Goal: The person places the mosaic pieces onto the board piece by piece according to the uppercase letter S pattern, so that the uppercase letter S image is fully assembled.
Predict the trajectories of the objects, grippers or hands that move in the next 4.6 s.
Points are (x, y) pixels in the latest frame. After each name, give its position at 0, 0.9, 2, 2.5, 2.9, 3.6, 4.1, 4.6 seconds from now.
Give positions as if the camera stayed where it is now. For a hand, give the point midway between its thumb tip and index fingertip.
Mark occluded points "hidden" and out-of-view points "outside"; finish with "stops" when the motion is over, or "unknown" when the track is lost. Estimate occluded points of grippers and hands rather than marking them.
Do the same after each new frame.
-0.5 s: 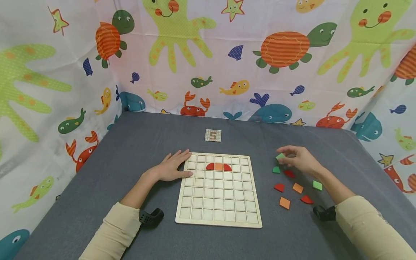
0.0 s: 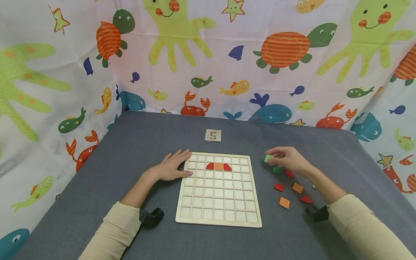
light green square tile: (268, 158) (247, 163) (223, 168) (215, 171) (213, 173) stops
right hand: (268, 157) (247, 161) (223, 167) (216, 170) (213, 171) (212, 171) (212, 171) (223, 155)

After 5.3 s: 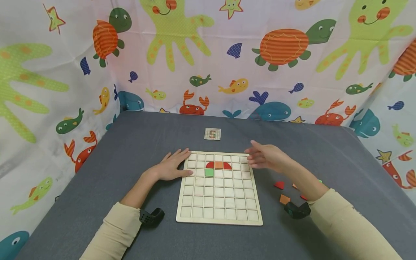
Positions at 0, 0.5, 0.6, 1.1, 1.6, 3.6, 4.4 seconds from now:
red quarter-circle tile: (289, 171) (289, 171) (289, 171) (289, 171) (288, 170) (269, 166) (250, 170)
right hand: (249, 148) (273, 151) (277, 151) (288, 153) (286, 165) (269, 166) (250, 171)

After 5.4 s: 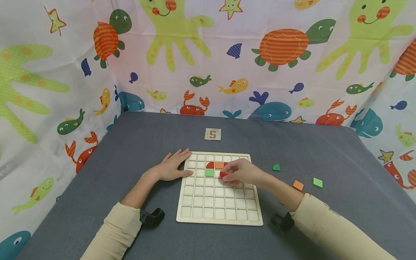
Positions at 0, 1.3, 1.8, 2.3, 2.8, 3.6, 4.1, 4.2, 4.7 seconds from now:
red quarter-circle tile: (223, 175) (209, 180) stops
right hand: (224, 177) (212, 180) (212, 181) (212, 181) (221, 170) (250, 154) (262, 160) (264, 162) (275, 170)

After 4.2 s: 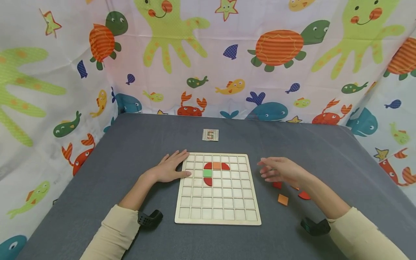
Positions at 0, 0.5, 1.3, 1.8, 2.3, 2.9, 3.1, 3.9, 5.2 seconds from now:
orange square tile: (283, 199) (283, 199) (282, 199) (283, 198) (281, 192) (272, 181) (265, 183) (238, 181) (220, 181)
right hand: (261, 161) (272, 170) (277, 193) (278, 196) (277, 191) (267, 180) (260, 181) (237, 179) (220, 180)

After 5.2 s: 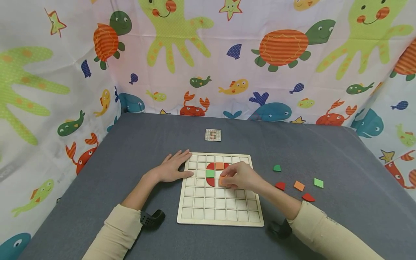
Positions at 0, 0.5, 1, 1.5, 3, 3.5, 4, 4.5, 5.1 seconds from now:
right hand: (223, 180) (220, 180) (220, 179) (221, 176) (267, 154) (274, 152) (271, 151) (272, 156) (277, 169)

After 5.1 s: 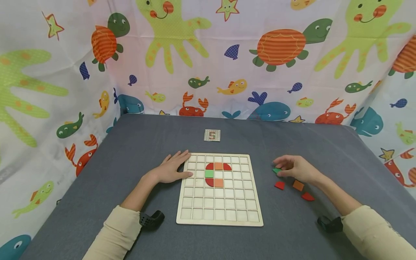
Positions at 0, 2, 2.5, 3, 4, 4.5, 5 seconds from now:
dark green quarter-circle tile: (277, 170) (257, 172) (244, 175) (234, 177) (228, 180) (227, 183) (227, 184)
right hand: (276, 168) (258, 170) (245, 173) (236, 177) (230, 180) stops

